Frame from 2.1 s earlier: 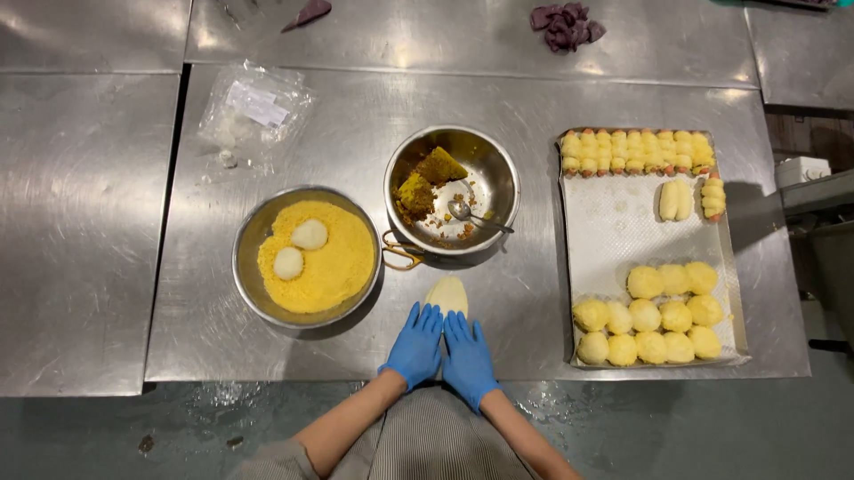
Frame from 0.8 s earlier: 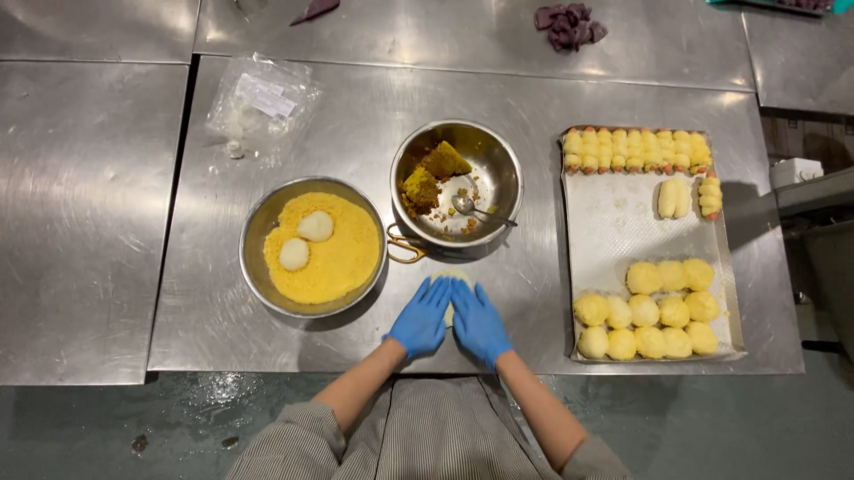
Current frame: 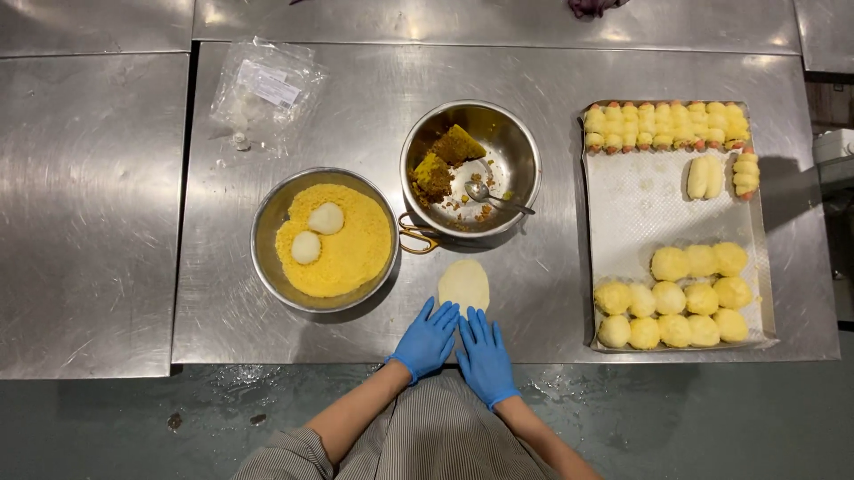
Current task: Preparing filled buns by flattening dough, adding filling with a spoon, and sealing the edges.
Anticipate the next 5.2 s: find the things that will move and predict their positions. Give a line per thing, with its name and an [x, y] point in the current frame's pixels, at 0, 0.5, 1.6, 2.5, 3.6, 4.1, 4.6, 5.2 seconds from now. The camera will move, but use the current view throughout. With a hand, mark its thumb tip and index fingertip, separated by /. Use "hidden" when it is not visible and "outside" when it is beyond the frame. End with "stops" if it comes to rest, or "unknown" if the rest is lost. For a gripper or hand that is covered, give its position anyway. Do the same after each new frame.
pale flattened dough piece: [463, 288] [472, 300] [472, 294] [467, 317] [423, 269] [436, 252] [434, 247] [427, 242]
metal spoon: [494, 197] [494, 197] [494, 197] [494, 197] [451, 171] [445, 197] stops
left hand: [448, 342]/[454, 317] [465, 282]/[462, 272] [462, 285]/[479, 265] [419, 281]/[456, 273] [407, 273]/[421, 255] [423, 255]/[438, 235] [423, 253]/[436, 231] [415, 248]/[430, 227]
right hand: [458, 355]/[465, 320] [480, 322]/[489, 300] [496, 279]/[489, 279] [482, 305]/[480, 302] [473, 191]/[461, 173] [467, 222]/[455, 198] [460, 222]/[446, 200] [459, 216]/[448, 199]

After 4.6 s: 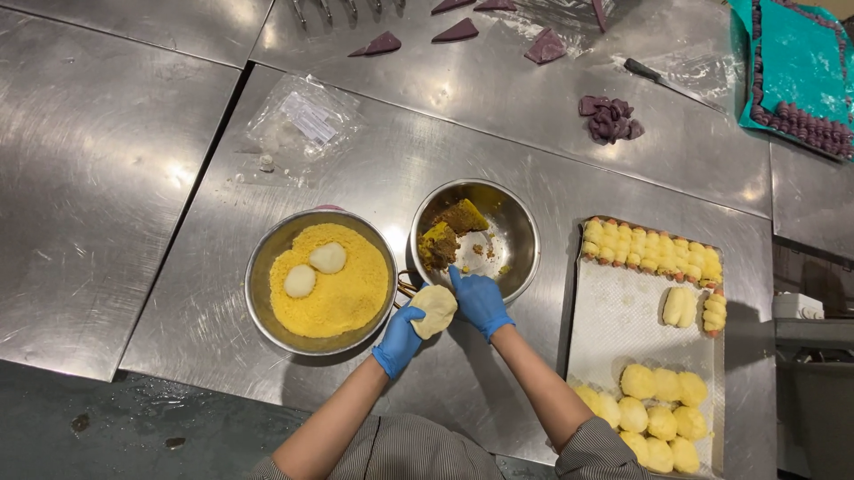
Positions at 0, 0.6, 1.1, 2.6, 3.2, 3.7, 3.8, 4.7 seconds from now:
pale flattened dough piece: [432, 309] [427, 302] [430, 302] [448, 264] [392, 280] stops
metal spoon: [446, 264] [448, 262] [459, 283] [458, 268] [466, 292] [455, 272] [455, 275] [454, 285]
left hand: [421, 314]/[437, 294] [415, 307]/[432, 288] [417, 304]/[434, 284] [427, 260]/[446, 244] [372, 281]/[391, 256] [365, 287]/[380, 259] stops
right hand: [461, 290]/[453, 265] [461, 283]/[455, 265] [475, 290]/[471, 284] [476, 301]/[473, 278] [481, 301]/[480, 295] [471, 297]/[462, 276] [471, 298]/[462, 280] [471, 293]/[467, 288]

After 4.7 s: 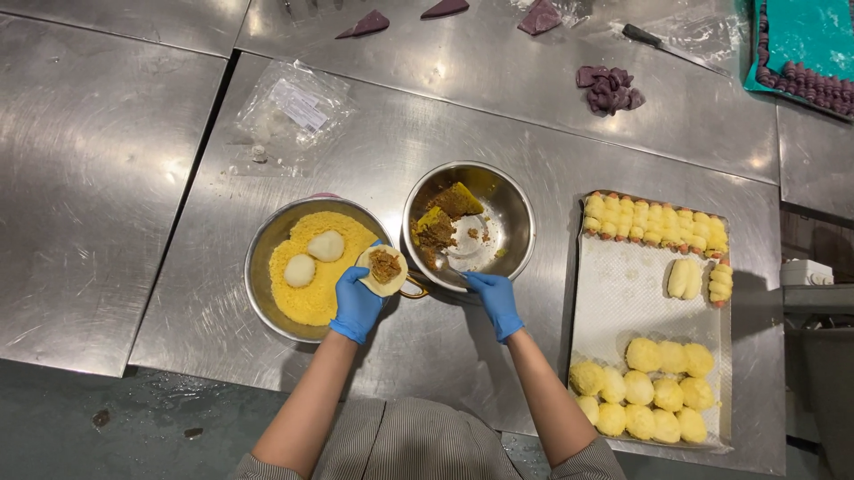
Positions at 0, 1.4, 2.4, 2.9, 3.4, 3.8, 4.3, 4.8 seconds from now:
pale flattened dough piece: [383, 269] [400, 246] [424, 323] [438, 346] [444, 368] [424, 385] [427, 378] [436, 346]
metal spoon: [454, 269] [455, 233] [463, 281] stops
left hand: [365, 271]/[380, 244] [397, 244]/[396, 217] [422, 326]/[426, 286] [441, 350]/[444, 304] [438, 367]/[451, 313] [437, 359]/[445, 324] [442, 359]/[440, 348] [430, 340]/[440, 334]
right hand: [471, 277]/[467, 272] [464, 257]/[457, 238] [470, 331]/[470, 317] [461, 353]/[458, 334] [460, 364]/[456, 343] [440, 385]/[432, 369] [431, 387]/[424, 373] [446, 362]/[442, 346]

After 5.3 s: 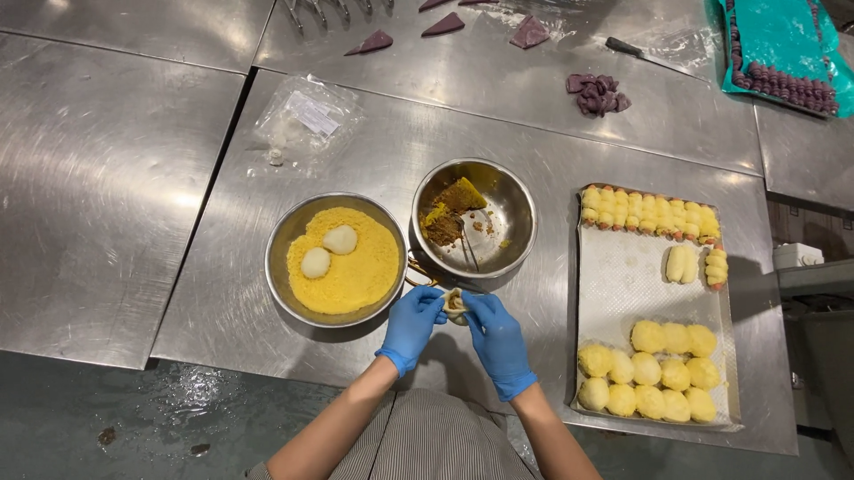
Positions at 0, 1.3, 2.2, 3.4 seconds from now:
pale flattened dough piece: [455, 307] [466, 314] [446, 338] [449, 300]
left hand: [441, 301]/[444, 298] [471, 316]/[479, 278] [455, 287]/[477, 312] [431, 284]/[448, 274]
right hand: [467, 314]/[463, 292] [477, 319]/[477, 299] [459, 339]/[449, 309] [445, 332]/[444, 296]

